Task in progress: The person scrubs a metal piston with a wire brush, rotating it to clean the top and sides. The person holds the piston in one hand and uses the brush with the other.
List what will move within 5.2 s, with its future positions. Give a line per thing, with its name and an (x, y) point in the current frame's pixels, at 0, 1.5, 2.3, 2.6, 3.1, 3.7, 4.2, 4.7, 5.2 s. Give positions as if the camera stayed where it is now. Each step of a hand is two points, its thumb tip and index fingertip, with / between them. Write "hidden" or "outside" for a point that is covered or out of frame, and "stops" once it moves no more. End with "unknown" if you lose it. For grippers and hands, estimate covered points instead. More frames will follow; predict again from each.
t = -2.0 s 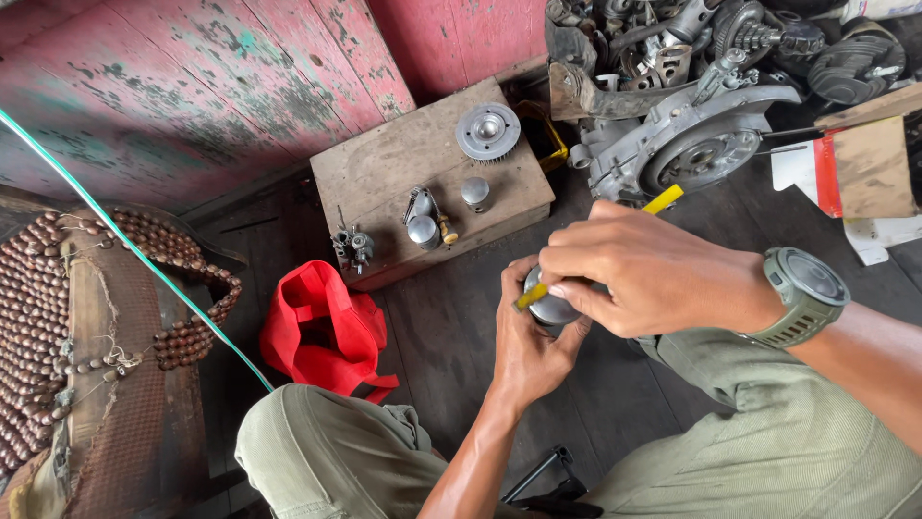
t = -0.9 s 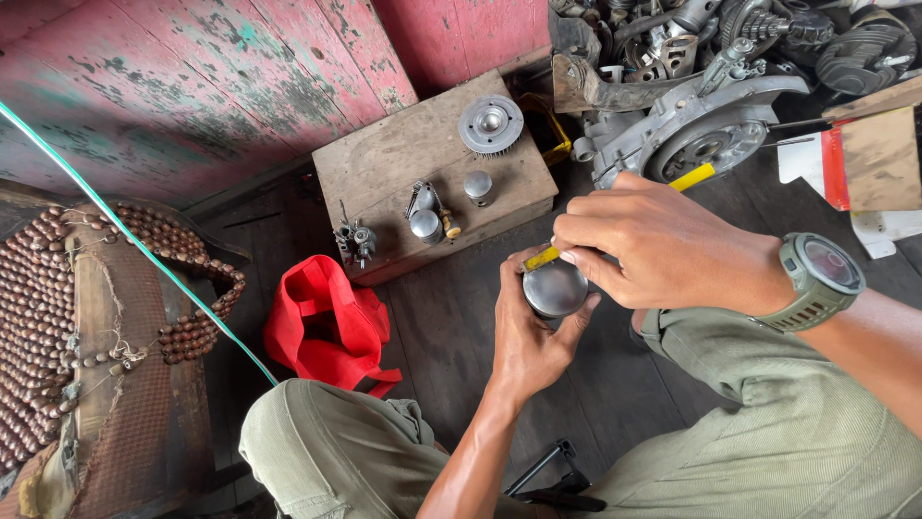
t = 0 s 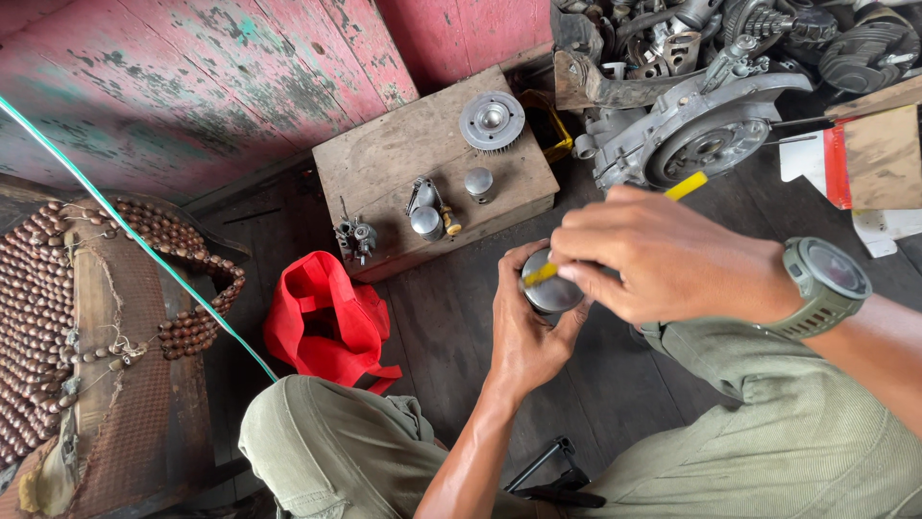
yellow-handled wire brush: (545, 272) (544, 261) (547, 247) (542, 261) (547, 243) (543, 254) (531, 288) (539, 267) (543, 250)
left hand: (589, 297)/(545, 248) (574, 298)/(533, 245) (579, 295)/(538, 250) (568, 304)/(535, 248) (572, 299)/(540, 249) (577, 296)/(536, 252) (567, 298)/(539, 249) (570, 306)/(537, 251) (573, 297)/(535, 249)
right hand: (568, 273)/(577, 276) (578, 259)/(586, 276) (581, 243)/(584, 259) (576, 254)/(582, 275) (578, 240)/(587, 248) (573, 251)/(581, 264) (558, 286)/(573, 287) (569, 260)/(578, 279) (573, 255)/(580, 258)

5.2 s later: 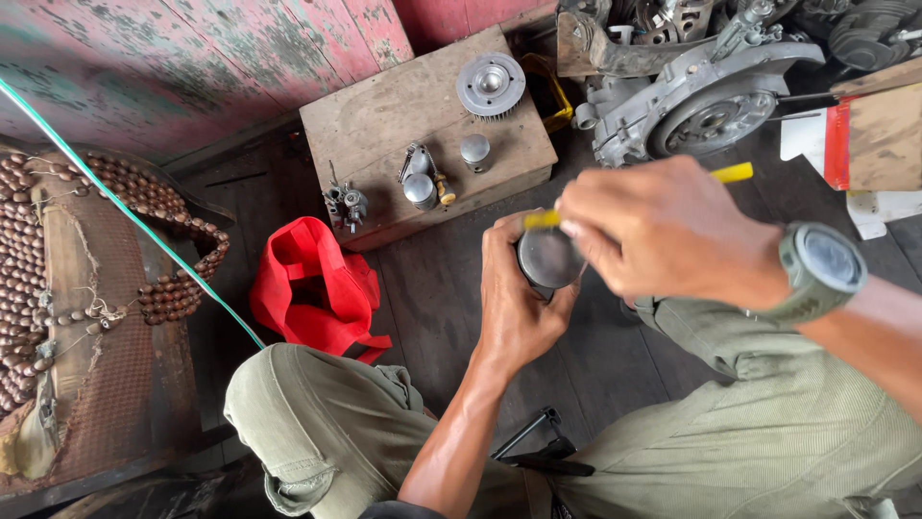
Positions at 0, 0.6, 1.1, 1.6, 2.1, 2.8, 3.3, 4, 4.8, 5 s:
yellow-handled wire brush: (546, 219) (545, 222) (539, 236) (532, 263) (546, 221) (537, 242) (538, 246) (544, 221) (527, 274) (544, 219)
right hand: (576, 225)/(584, 228) (581, 216)/(584, 234) (571, 227)/(574, 245) (558, 261)/(577, 263) (581, 217)/(586, 232) (567, 244)/(568, 249) (566, 246)/(572, 261) (576, 221)/(580, 222) (560, 271)/(577, 272) (575, 219)/(579, 230)

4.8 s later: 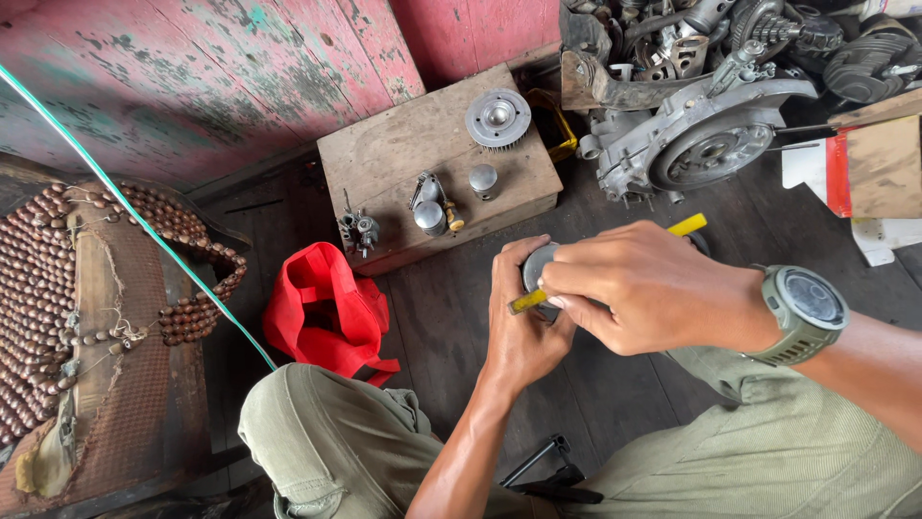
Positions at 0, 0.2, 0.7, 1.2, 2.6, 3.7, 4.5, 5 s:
yellow-handled wire brush: (533, 298) (549, 246) (541, 265) (535, 300) (546, 253) (523, 281) (522, 298) (527, 254)
right hand: (565, 295)/(580, 296) (578, 246)/(582, 256) (571, 266)/(568, 273) (569, 297)/(583, 298) (576, 254)/(586, 257) (551, 283)/(566, 284) (551, 295)/(556, 296) (559, 255)/(566, 253)

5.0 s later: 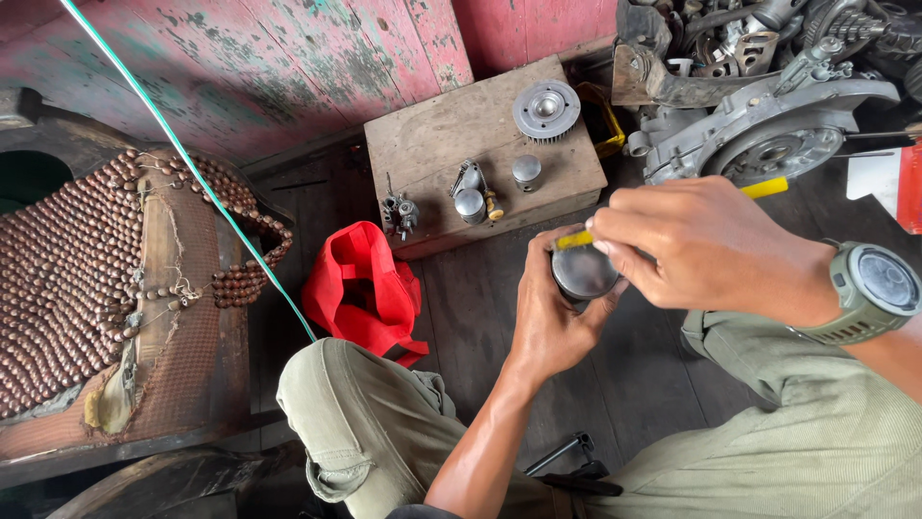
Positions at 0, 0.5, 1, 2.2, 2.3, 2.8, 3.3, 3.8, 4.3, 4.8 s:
silver metal piston: (585, 270) (582, 267) (577, 263) (569, 260) (570, 261) (575, 266) (576, 270) (580, 273) (582, 271) (589, 272)
yellow-handled wire brush: (578, 239) (577, 260) (577, 263) (578, 285) (598, 231) (592, 248) (581, 258) (578, 263) (585, 257) (599, 233)
left hand: (624, 287)/(577, 234) (615, 289)/(580, 232) (613, 283)/(576, 228) (603, 276)/(562, 227) (609, 272)/(563, 225) (608, 273)/(571, 228) (594, 285)/(571, 231) (597, 278)/(574, 234) (597, 283)/(575, 234) (600, 288)/(575, 240)
right hand: (611, 241)/(618, 240) (604, 264)/(605, 264) (601, 268)/(604, 264) (602, 282)/(621, 287) (624, 229)/(636, 234) (613, 249)/(626, 258) (598, 255)/(626, 272) (604, 257)/(615, 262) (610, 256)/(622, 267) (625, 233)/(631, 233)

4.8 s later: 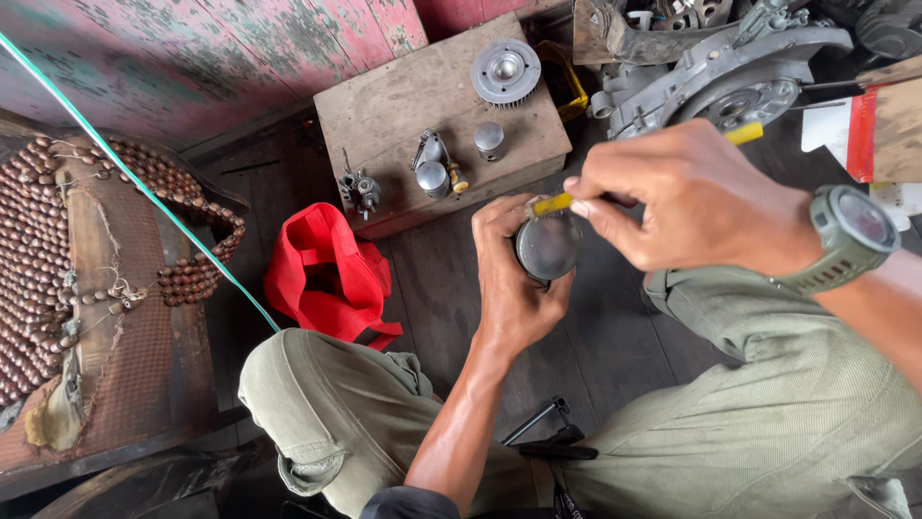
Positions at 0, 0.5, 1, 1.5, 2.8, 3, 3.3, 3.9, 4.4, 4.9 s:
silver metal piston: (549, 245) (542, 243) (542, 249) (542, 246) (514, 228) (512, 228) (510, 223) (512, 226) (520, 230) (524, 232)
yellow-handled wire brush: (556, 203) (544, 220) (533, 241) (545, 215) (561, 192) (555, 213) (555, 206) (562, 185) (531, 234) (534, 238)
left hand: (562, 260)/(532, 213) (560, 257)/(530, 204) (566, 251)/(537, 206) (559, 263)/(529, 206) (560, 245)/(499, 202) (558, 247)/(499, 205) (554, 241)/(503, 197) (454, 213)/(516, 178) (479, 223)/(505, 195) (482, 227)/(504, 202)
right hand: (582, 202)/(589, 202) (565, 221)/(576, 231) (561, 236)/(567, 236) (569, 215)/(584, 229) (587, 191)/(597, 186) (581, 213)/(590, 218) (577, 203)/(604, 216) (587, 185)/(600, 175) (542, 231)/(577, 235) (549, 232)/(570, 234)

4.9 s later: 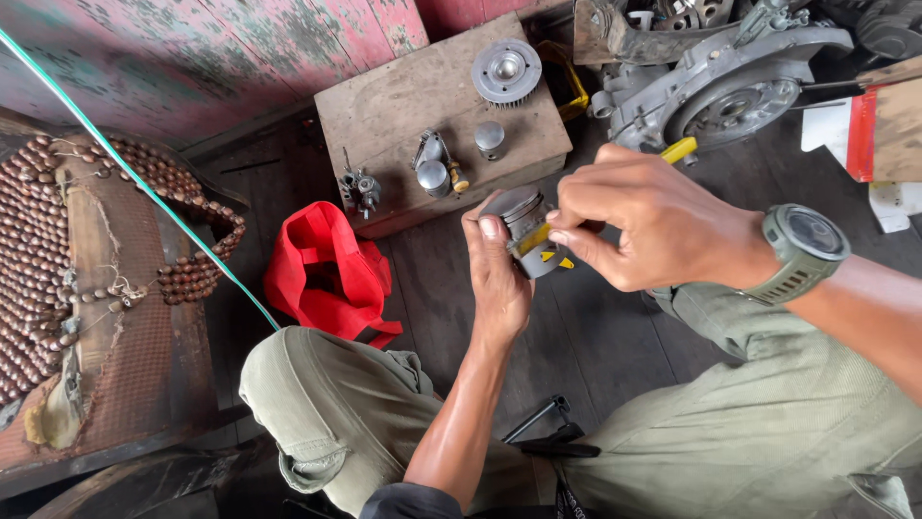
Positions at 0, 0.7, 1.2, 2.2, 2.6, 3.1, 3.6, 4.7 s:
yellow-handled wire brush: (537, 236) (559, 202) (549, 210) (544, 222) (544, 220) (543, 223) (537, 230) (565, 193)
left hand: (485, 226)/(507, 200) (469, 225)/(496, 201) (475, 226)/(500, 203) (476, 229)/(499, 201) (473, 227)/(499, 199) (543, 242)/(497, 195) (548, 240)/(490, 197) (552, 238)/(493, 199)
right hand: (553, 230)/(574, 232) (577, 209)/(594, 209) (565, 208)/(596, 215) (555, 220)/(587, 232) (559, 215)/(592, 231) (559, 216)/(584, 219) (557, 221)/(580, 229) (582, 196)/(613, 204)

